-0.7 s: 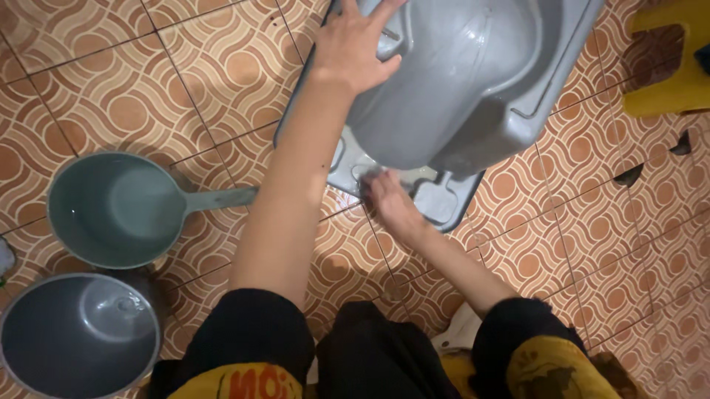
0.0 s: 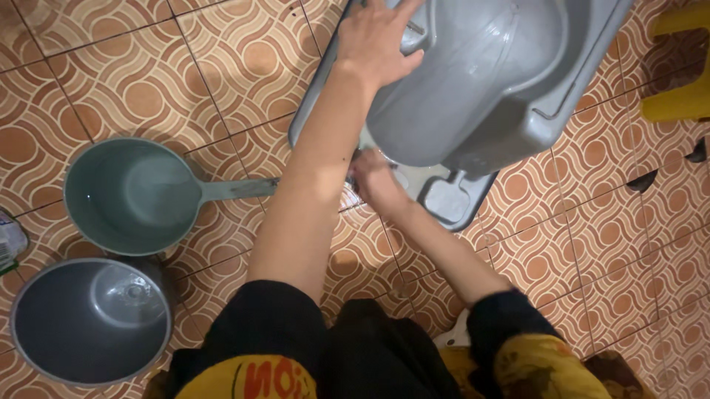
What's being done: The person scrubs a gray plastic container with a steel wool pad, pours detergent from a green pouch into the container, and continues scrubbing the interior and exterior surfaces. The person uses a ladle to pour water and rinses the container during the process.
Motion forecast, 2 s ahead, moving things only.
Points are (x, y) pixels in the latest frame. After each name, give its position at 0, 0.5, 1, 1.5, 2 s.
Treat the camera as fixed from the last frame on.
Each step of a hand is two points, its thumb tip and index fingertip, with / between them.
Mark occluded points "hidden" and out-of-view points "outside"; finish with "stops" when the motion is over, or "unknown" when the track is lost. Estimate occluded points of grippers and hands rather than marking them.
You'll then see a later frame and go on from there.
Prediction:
steel wool pad: (358, 170) (390, 178) (409, 174) (434, 169) (403, 170)
right hand: (359, 173)/(351, 165) (397, 196)/(381, 183) (408, 197)/(397, 182) (420, 180)/(419, 171) (397, 185)/(393, 171)

